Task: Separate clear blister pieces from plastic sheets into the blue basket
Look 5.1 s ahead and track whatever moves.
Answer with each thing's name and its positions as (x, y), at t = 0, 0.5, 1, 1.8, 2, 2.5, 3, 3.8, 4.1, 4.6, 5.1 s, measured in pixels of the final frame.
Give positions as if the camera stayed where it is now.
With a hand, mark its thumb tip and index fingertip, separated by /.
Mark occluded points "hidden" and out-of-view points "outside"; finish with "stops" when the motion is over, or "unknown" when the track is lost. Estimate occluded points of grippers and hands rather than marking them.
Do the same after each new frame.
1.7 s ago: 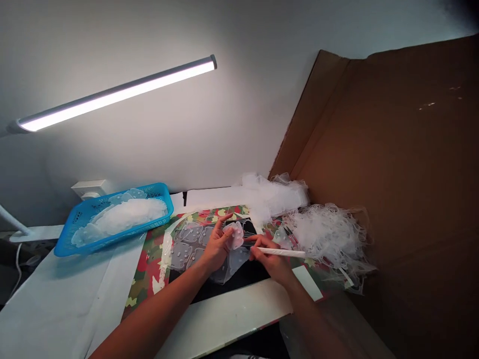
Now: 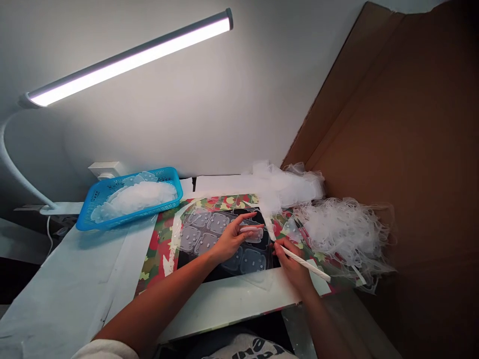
white craft knife: (304, 263) (257, 241) (256, 244) (276, 230) (270, 213) (264, 213) (283, 223) (277, 246) (280, 245) (280, 244) (238, 218)
clear plastic blister sheet: (223, 243) (222, 241) (221, 241) (228, 245) (227, 245) (229, 241) (234, 242) (231, 243) (231, 244) (229, 244) (224, 243)
clear blister piece: hidden hidden hidden (239, 235) (237, 233) (231, 225) (230, 224) (233, 227) (235, 231) (231, 228) hidden
left hand: (255, 230)/(258, 215) (227, 260)/(232, 244) (225, 260)/(231, 245) (242, 227)/(237, 230) (236, 228)/(236, 228) (228, 222)/(228, 224) (225, 218)/(224, 219) (229, 221)/(227, 224) (232, 223)/(230, 225) (224, 217)/(227, 220) (196, 247)/(214, 235)
right hand: (277, 243)/(276, 251) (238, 240)/(241, 245) (236, 243)/(237, 249) (249, 229)/(252, 236) (248, 219)/(252, 224) (251, 213)/(252, 218) (257, 221)/(260, 228) (248, 234)/(250, 242) (251, 234)/(253, 242) (253, 232)/(255, 240) (221, 223)/(226, 228)

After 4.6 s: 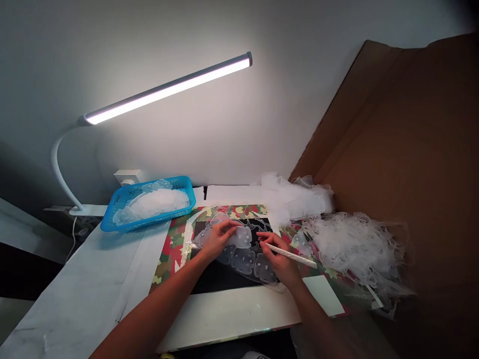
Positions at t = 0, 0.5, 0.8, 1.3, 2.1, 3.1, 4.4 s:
white craft knife: (290, 255) (248, 227) (246, 236) (243, 238) (277, 224) (255, 217) (282, 281)
clear plastic blister sheet: (239, 252) (234, 251) (229, 253) (229, 253) (235, 253) (240, 254) (239, 254)
clear blister piece: hidden hidden hidden hidden (243, 224) (223, 232) (229, 235)
left hand: (235, 226)/(238, 228) (207, 254)/(224, 243) (207, 253)/(222, 241) (207, 257)/(223, 243) (209, 247)/(220, 240) (224, 229)/(220, 233) (227, 230)/(223, 232)
right hand: (264, 242)/(266, 250) (232, 232)/(236, 236) (229, 239)/(233, 243) (226, 240)/(229, 244) (255, 220)/(258, 227) (242, 219)/(246, 223) (258, 265)/(259, 270)

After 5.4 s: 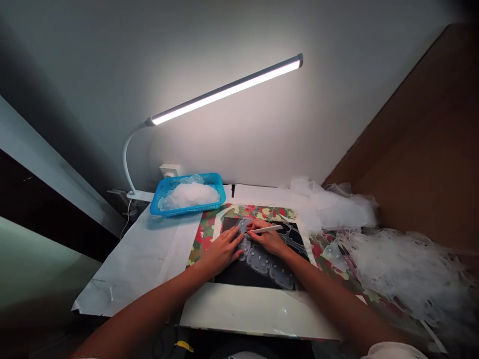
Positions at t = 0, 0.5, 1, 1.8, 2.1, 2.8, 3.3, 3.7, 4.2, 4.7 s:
white craft knife: (266, 229) (261, 234) (310, 213) (279, 215) (280, 211) (263, 199) (333, 248) (341, 271) (329, 280) (306, 279)
clear plastic blister sheet: (258, 254) (256, 253) (269, 255) (269, 257) (267, 256) (255, 245) (265, 241) (261, 242) stops
clear blister piece: hidden hidden (272, 211) (251, 231) (250, 230) (231, 218) hidden hidden hidden hidden
left hand: (244, 252)/(245, 237) (241, 249)/(245, 238) (242, 241)/(243, 240) (254, 227)/(252, 227) (253, 225)/(247, 228) (232, 216)/(228, 218) (281, 251)/(272, 250) (297, 263)/(289, 248) (273, 274)/(279, 266) (266, 282)/(273, 272)
right hand: (249, 231)/(253, 235) (246, 234)/(250, 240) (282, 207)/(285, 214) (259, 219)/(265, 225) (264, 213)/(272, 219) (246, 198)/(250, 203) (301, 237)/(301, 243) (307, 254)/(306, 257) (298, 266)/(299, 273) (283, 273)/(284, 278)

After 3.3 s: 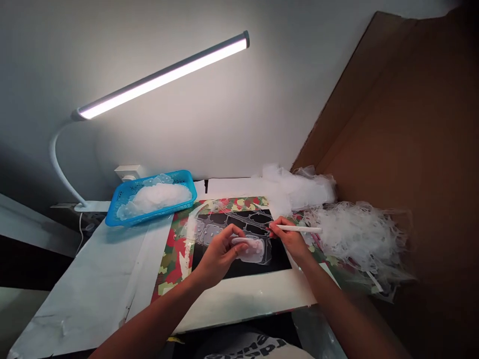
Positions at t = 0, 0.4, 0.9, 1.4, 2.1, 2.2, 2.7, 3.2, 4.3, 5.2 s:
white craft knife: (298, 229) (306, 248) (296, 259) (278, 262) (288, 254) (302, 241) (327, 257) (305, 240) (308, 243) (302, 246)
clear plastic blister sheet: (236, 234) (233, 237) (237, 237) (234, 237) (233, 234) (233, 234) (230, 232) (234, 234) (233, 234) (226, 228)
clear blister piece: hidden hidden hidden hidden (252, 243) (264, 237) (276, 237) (259, 250) (249, 243) (254, 244)
left hand: (248, 243)/(242, 243) (264, 251)/(258, 237) (247, 264)/(253, 255) (243, 273)/(249, 261) (237, 277)/(249, 263) (238, 277)/(250, 263) (246, 251)/(245, 258) (264, 249)/(262, 246) (248, 235)/(244, 234) (234, 225)/(252, 235)
right hand: (270, 224)/(272, 230) (278, 238)/(278, 242) (269, 252)/(271, 258) (257, 261)/(259, 265) (264, 245)/(262, 249) (277, 235)/(277, 241) (298, 241)/(299, 248) (277, 241)/(281, 249) (282, 238)/(283, 246) (274, 239)/(276, 246)

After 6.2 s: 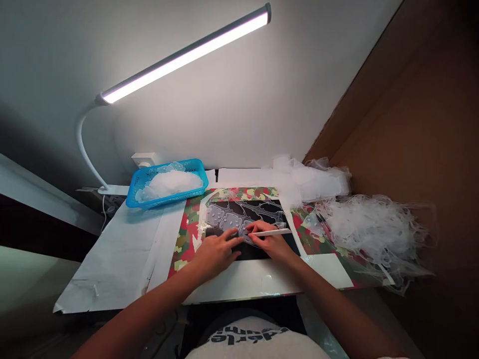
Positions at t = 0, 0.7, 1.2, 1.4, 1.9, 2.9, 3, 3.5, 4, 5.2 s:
white craft knife: (270, 232) (269, 238) (262, 260) (311, 228) (293, 236) (319, 225) (315, 237) (298, 261) (304, 262) (261, 228)
clear blister piece: hidden hidden (249, 227) (277, 214) (252, 234) (246, 230) (249, 232) (257, 239) (262, 243) hidden
left hand: (239, 248)/(242, 241) (241, 259)/(245, 243) (236, 258)/(242, 243) (234, 260)/(242, 244) (255, 230)/(253, 231) (244, 226)/(245, 222) (247, 229)/(248, 225) (253, 238)/(253, 231) (252, 252)/(254, 236) (229, 244)/(237, 231)
right hand: (252, 234)/(257, 240) (250, 241)/(254, 246) (253, 238)/(248, 240) (284, 216)/(283, 219) (264, 230)/(269, 238) (287, 210)/(282, 213) (289, 213)/(276, 214) (266, 231)/(262, 236) (271, 233)/(267, 239) (244, 227)/(246, 231)

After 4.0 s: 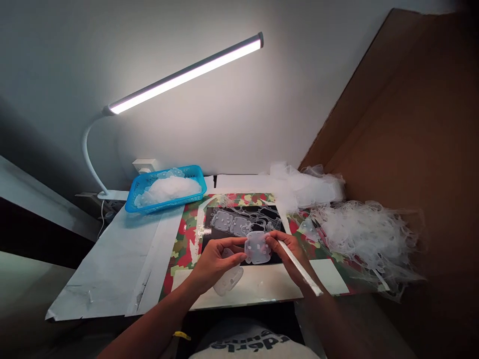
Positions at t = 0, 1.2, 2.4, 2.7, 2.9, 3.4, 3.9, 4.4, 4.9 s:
white craft knife: (298, 265) (257, 233) (264, 236) (304, 230) (329, 238) (287, 243) (286, 224) (280, 221) (273, 220)
clear blister piece: hidden hidden (243, 220) (264, 218) (284, 212) (247, 243) (246, 237) (240, 238) (241, 238)
left hand: (247, 256)/(249, 241) (226, 249)/(233, 237) (223, 251)/(233, 238) (223, 248)/(233, 237) (224, 245)/(234, 236) unknown
right hand: (266, 237)/(263, 244) (240, 232)/(243, 236) (251, 224)/(249, 228) (281, 217)/(285, 226) (299, 217)/(302, 226) (260, 236)/(264, 244) (262, 224)/(264, 233) (257, 221)/(264, 230) (251, 225)/(259, 231)

